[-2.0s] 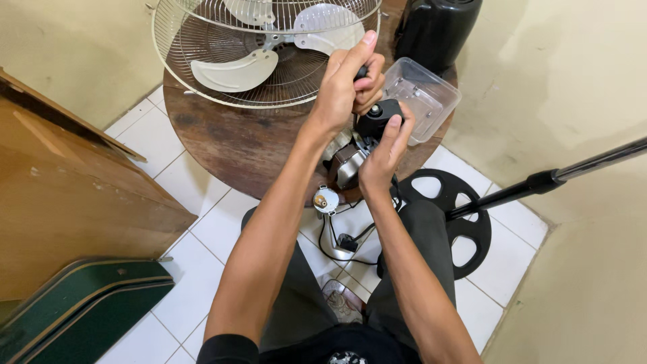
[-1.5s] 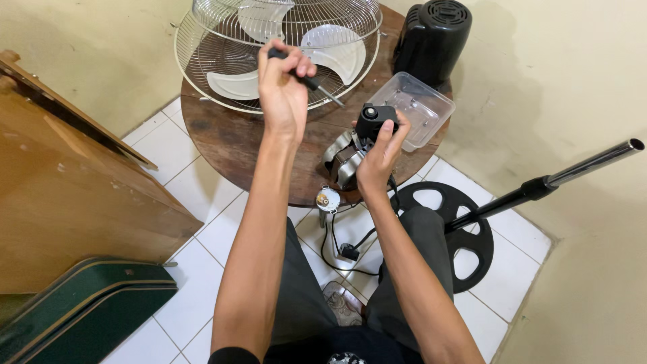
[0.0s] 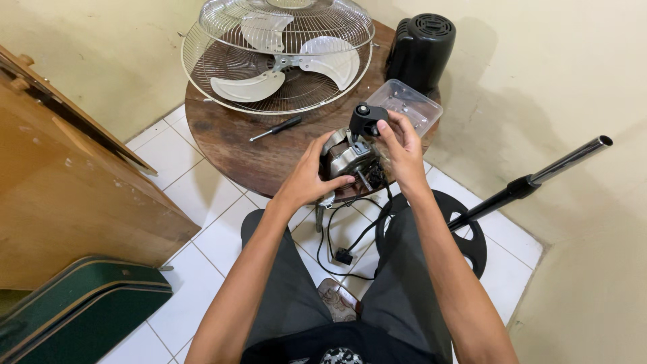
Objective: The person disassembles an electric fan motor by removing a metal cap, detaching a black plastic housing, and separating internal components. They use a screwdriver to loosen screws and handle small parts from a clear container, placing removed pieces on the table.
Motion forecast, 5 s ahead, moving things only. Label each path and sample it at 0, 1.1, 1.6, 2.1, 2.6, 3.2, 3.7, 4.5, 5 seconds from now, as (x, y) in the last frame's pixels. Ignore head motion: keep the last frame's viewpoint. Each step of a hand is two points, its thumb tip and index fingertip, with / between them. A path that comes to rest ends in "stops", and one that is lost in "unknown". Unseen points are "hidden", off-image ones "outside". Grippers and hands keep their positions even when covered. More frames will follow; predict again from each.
black-handled screwdriver: (277, 128) (277, 128) (276, 125) (339, 100) (367, 103) (403, 107) stops
metal fan motor with black bracket and cord: (351, 159) (345, 156) (344, 155) (349, 158) (346, 156) (348, 154) (346, 155) (340, 85) (324, 112)
left hand: (352, 179)/(332, 131) (255, 122)/(236, 117) (276, 136)/(267, 139) (322, 111)/(312, 115) (362, 111)/(353, 110) (352, 172)/(333, 125) (350, 171)/(327, 130) (357, 113)/(322, 48) (343, 104)/(315, 58)
right hand: (383, 124)/(379, 113) (387, 127)/(380, 115) (386, 124)/(380, 112) (385, 124)/(380, 113) (381, 129)/(375, 119) (389, 124)/(378, 113) (393, 118)/(382, 107) (435, 65)/(384, 45) (389, 106)/(379, 98)

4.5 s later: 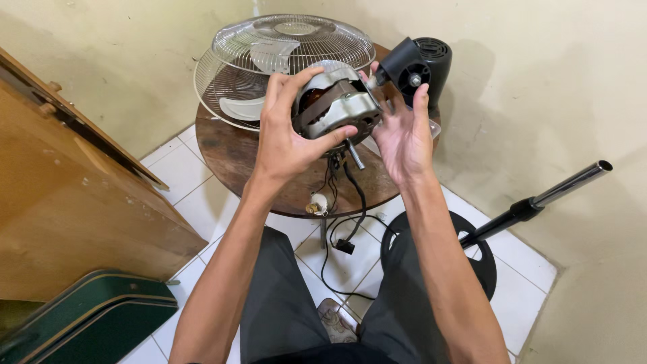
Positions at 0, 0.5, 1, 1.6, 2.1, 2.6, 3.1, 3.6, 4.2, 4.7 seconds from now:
metal fan motor with black bracket and cord: (337, 106) (323, 130) (312, 139) (308, 148) (315, 152) (323, 154) (333, 160) (348, 151) (360, 148) (364, 131)
left hand: (352, 133)/(319, 72) (340, 124)/(314, 81) (317, 147)/(295, 107) (318, 149)/(290, 114) (336, 150)/(308, 116) (347, 149)/(321, 113) (354, 151)/(338, 113) (374, 144)/(361, 113) (390, 141)/(377, 96) (374, 153)/(341, 100)
right hand: (428, 87)/(380, 68) (387, 125)/(378, 117) (374, 166)/(396, 122) (366, 164)/(376, 138) (348, 178)/(371, 138) (343, 178)/(351, 137) (351, 178)/(357, 155) (342, 178)/(366, 139) (339, 171)/(387, 132) (347, 170)/(390, 127)

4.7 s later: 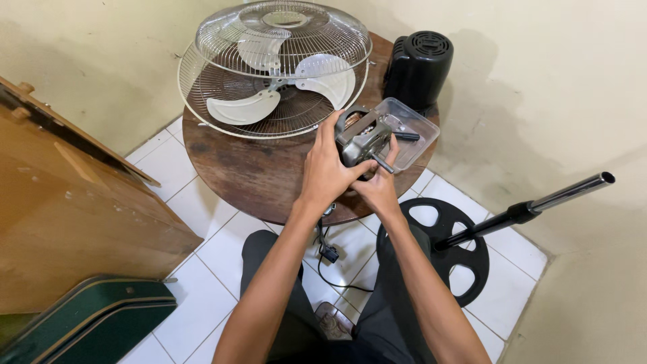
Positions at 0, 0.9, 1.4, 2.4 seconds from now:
metal fan motor with black bracket and cord: (363, 140) (351, 143) (350, 124) (530, 126)
left hand: (374, 166)/(338, 110) (360, 154)/(331, 114) (340, 119)/(324, 100) (541, 129)/(513, 81)
right hand: (346, 178)/(390, 132) (357, 190)/(384, 143) (388, 171)/(392, 144) (536, 222)/(565, 186)

